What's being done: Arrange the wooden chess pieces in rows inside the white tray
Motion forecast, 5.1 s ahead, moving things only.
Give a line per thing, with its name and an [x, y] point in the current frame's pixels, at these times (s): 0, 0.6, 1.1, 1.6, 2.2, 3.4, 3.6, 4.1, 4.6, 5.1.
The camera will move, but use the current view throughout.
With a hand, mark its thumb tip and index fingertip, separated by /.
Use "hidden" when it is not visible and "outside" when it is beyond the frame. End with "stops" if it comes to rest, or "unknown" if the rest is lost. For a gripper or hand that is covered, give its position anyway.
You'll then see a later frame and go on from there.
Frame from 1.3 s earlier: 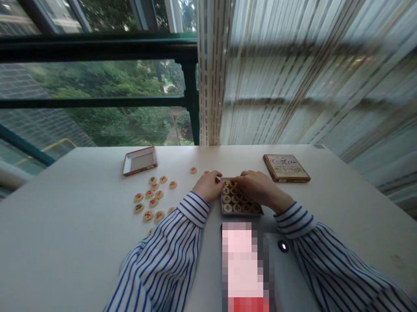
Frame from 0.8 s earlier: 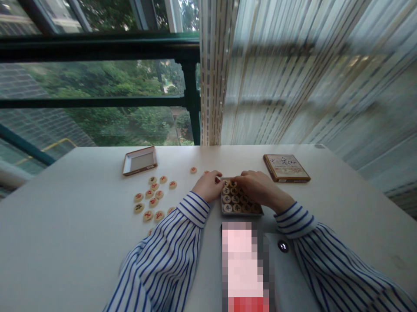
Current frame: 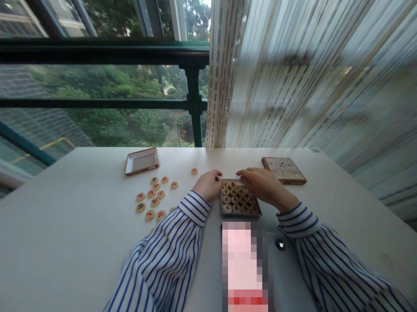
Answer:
round wooden chess piece with black character: [154, 180] [154, 180] [154, 180] [154, 180] [154, 180] [154, 180] [154, 178] [155, 179] [150, 175] [148, 169]
left hand: [222, 181]/[222, 177] [221, 172]/[218, 176] [217, 171]/[217, 177] [191, 175]/[194, 175] [156, 172]/[160, 170] [152, 183]/[157, 176] [153, 183]/[159, 177] [155, 182]/[159, 177] [150, 178]/[155, 171] [149, 174]/[154, 165]
right hand: [242, 178]/[237, 175] [238, 176]/[239, 179] [239, 177]/[240, 181] [227, 180]/[226, 182] [209, 179]/[210, 180] [181, 179]/[181, 179] [181, 180]/[180, 180] [181, 183]/[180, 182] [182, 185]/[181, 183] [184, 185]/[182, 184]

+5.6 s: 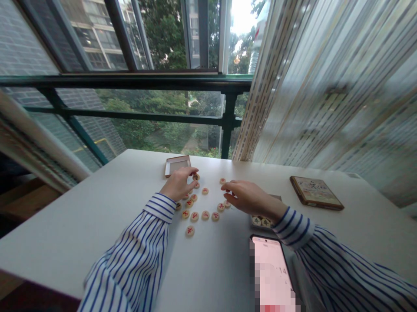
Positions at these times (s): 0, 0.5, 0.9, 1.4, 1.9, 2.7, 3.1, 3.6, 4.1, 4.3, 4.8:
round wooden chess piece with black character: [196, 177] [211, 182] [220, 184] [233, 189] [245, 191] [259, 191] stops
left hand: [196, 181]/[199, 171] [210, 185]/[213, 176] [220, 189]/[224, 180] [234, 193]/[236, 185] [245, 196]/[248, 188] [259, 195]/[262, 185] [262, 196]/[264, 185] [265, 195]/[265, 185] [264, 189]/[264, 191] [264, 190]/[263, 191] [262, 187]/[260, 189]
right hand: [227, 195]/[223, 192] [238, 198]/[233, 194] [246, 199]/[240, 194] [254, 200]/[248, 195] [265, 196]/[260, 196] [273, 191]/[270, 192] [267, 192]/[265, 193] [268, 192]/[265, 191] stops

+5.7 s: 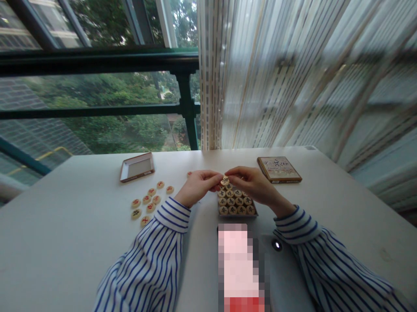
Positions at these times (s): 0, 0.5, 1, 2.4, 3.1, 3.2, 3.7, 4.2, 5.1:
round wooden chess piece with black character: [225, 181] [224, 179] [225, 180] [225, 181] [229, 179] [231, 178] [238, 180] [239, 183] [239, 185]
left hand: [225, 176]/[227, 180] [225, 175]/[224, 176] [229, 179]/[224, 179] [226, 177]/[225, 180] [225, 177]/[225, 179] [223, 176]/[223, 178] [217, 178]/[217, 178] [216, 180]/[215, 180] [217, 182]/[216, 183]
right hand: [229, 178]/[224, 177] [228, 178]/[224, 175] [228, 179]/[225, 178] [228, 186]/[223, 177] [231, 184]/[226, 175] [233, 183]/[229, 174] [239, 183]/[237, 180] [239, 185]/[239, 183] [239, 186]/[239, 184]

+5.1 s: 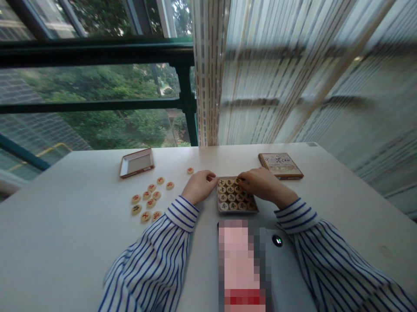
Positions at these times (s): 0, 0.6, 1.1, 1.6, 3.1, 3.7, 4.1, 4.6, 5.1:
right hand: [239, 182]/[240, 181] [240, 182]/[240, 181] [239, 183]/[240, 182] [240, 183]/[240, 184] [239, 182]/[241, 184] [239, 182]/[241, 184] [239, 183]/[241, 184] [239, 181]/[242, 183] [245, 171]/[249, 174]

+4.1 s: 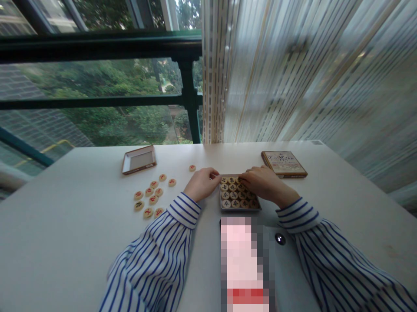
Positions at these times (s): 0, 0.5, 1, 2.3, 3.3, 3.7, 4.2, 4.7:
left hand: [221, 177]/[220, 177] [221, 177]/[220, 177] [219, 174]/[219, 174] [220, 171]/[221, 172] [205, 186]/[207, 182] [186, 194]/[184, 200] [153, 199]/[156, 197] [132, 195]/[134, 192]
right hand: [242, 181]/[244, 182] [242, 179]/[245, 181] [248, 169]/[251, 172] [248, 165]/[247, 166] [246, 169]/[242, 169] [237, 177]/[233, 174] [225, 186]/[221, 184] [206, 195]/[203, 193]

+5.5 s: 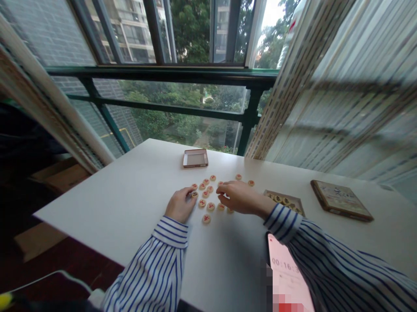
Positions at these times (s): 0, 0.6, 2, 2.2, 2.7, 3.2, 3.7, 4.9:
round wooden chess piece with black character: [194, 195] [194, 194] [233, 196] [243, 197] [264, 200] [288, 202] [294, 207] [290, 206]
left hand: [196, 196]/[196, 190] [196, 196]/[196, 190] [233, 200]/[233, 188] [242, 202]/[243, 190] [263, 205]/[263, 192] [288, 208]/[289, 195] [296, 217]/[295, 203] [291, 204]/[290, 207]
right hand: [221, 196]/[219, 197] [221, 198]/[219, 197] [262, 203]/[254, 200] [269, 206]/[262, 202] [285, 209]/[277, 208] [299, 208]/[288, 203] [301, 211]/[290, 206] [295, 216]/[289, 205]

